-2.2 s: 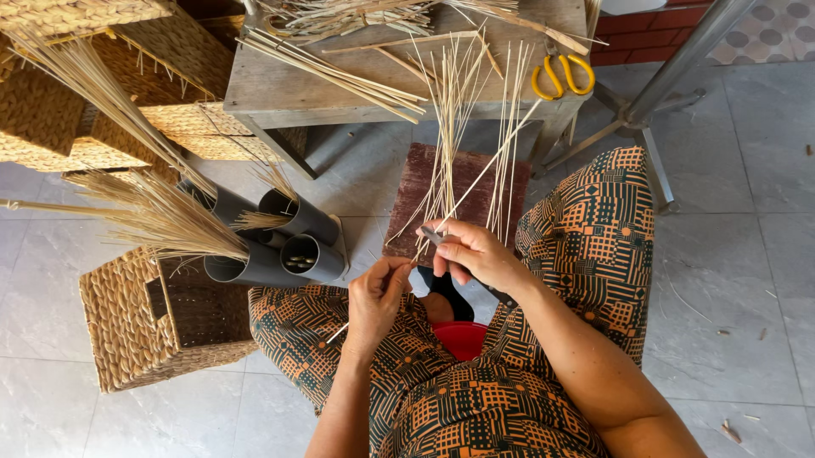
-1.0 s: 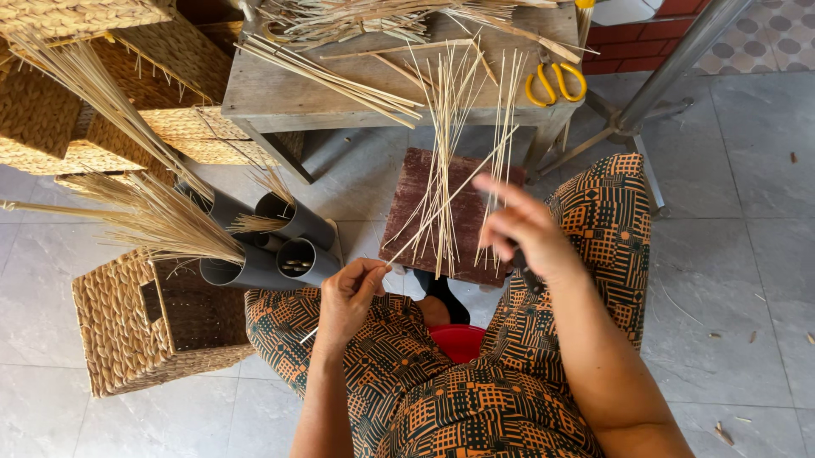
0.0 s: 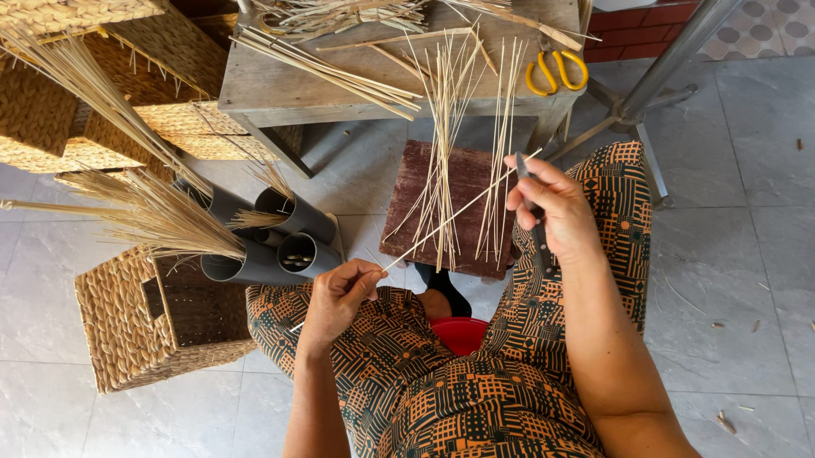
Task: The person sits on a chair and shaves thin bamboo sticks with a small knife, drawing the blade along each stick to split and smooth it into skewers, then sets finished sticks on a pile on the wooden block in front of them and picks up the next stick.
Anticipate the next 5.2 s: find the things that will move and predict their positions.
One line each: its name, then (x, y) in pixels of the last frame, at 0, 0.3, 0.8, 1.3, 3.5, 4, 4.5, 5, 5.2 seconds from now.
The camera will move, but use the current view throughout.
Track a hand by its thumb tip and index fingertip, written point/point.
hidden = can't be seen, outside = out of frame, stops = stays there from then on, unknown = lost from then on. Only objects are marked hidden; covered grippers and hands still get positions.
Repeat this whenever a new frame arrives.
small black-handled knife: (535, 216) (544, 208) (528, 218) (522, 224) (478, 213) (440, 224) (494, 211) (444, 260) (490, 247)
thin bamboo stick: (418, 244) (417, 246) (412, 241) (419, 249) (442, 187) (414, 200) (408, 223) (401, 246) (414, 261)
right hand: (525, 182)/(513, 161) (541, 171)/(528, 150) (520, 183)/(518, 150) (511, 188)/(508, 165) (463, 183)/(454, 158) (426, 211)/(412, 192) (486, 179)/(474, 157) (431, 243)/(414, 229) (466, 231)/(449, 219)

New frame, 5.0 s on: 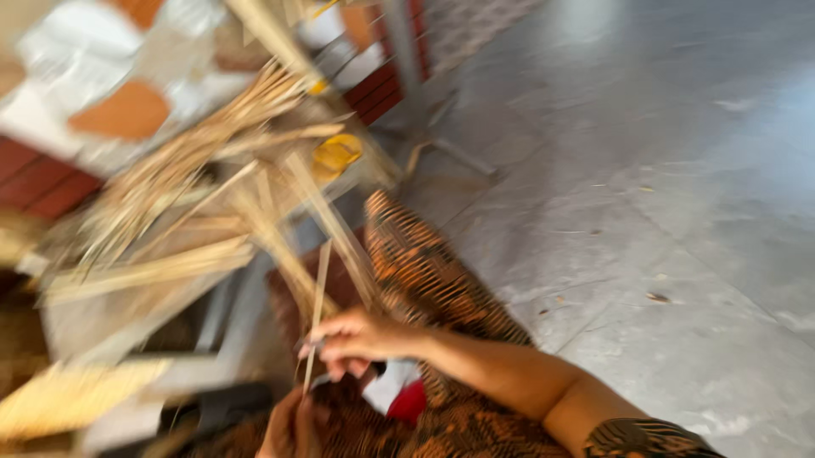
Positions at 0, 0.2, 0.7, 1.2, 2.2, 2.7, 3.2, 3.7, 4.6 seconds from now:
small black-handled knife: (346, 356) (372, 319) (411, 264) (375, 352) (382, 351) (393, 313) (418, 254) (381, 346) (410, 270)
thin bamboo stick: (309, 369) (321, 377) (320, 381) (334, 370) (331, 367) (337, 367) (319, 378) (339, 356) (306, 343)
left hand: (307, 389)/(306, 379) (318, 404)/(315, 391) (318, 396)/(316, 385) (330, 391)/(336, 379) (331, 386)/(334, 376) (332, 391)/(336, 384) (315, 400)/(320, 391) (335, 388)/(339, 378) (314, 353)/(318, 344)
right hand: (324, 352)/(303, 351) (343, 321)/(325, 322) (389, 242)/(370, 231) (348, 357)/(327, 352) (359, 354)/(330, 341) (363, 301)/(343, 296) (395, 233)/(378, 222) (354, 345)/(336, 343) (386, 241)/(371, 237)

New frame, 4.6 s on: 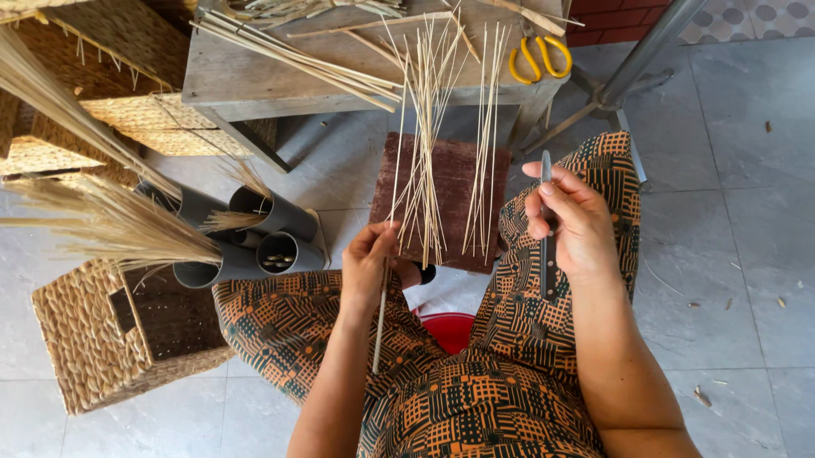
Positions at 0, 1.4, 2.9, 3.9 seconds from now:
small black-handled knife: (548, 226) (546, 191) (488, 224) (543, 165)
thin bamboo stick: hidden hidden (407, 227) (376, 242)
left hand: (393, 232)/(399, 226) (435, 174)/(424, 175) (410, 227)/(415, 221) (355, 279)/(359, 274)
right hand: (549, 183)/(532, 169) (548, 152)/(531, 145) (459, 206)/(439, 182) (532, 128)/(519, 108)

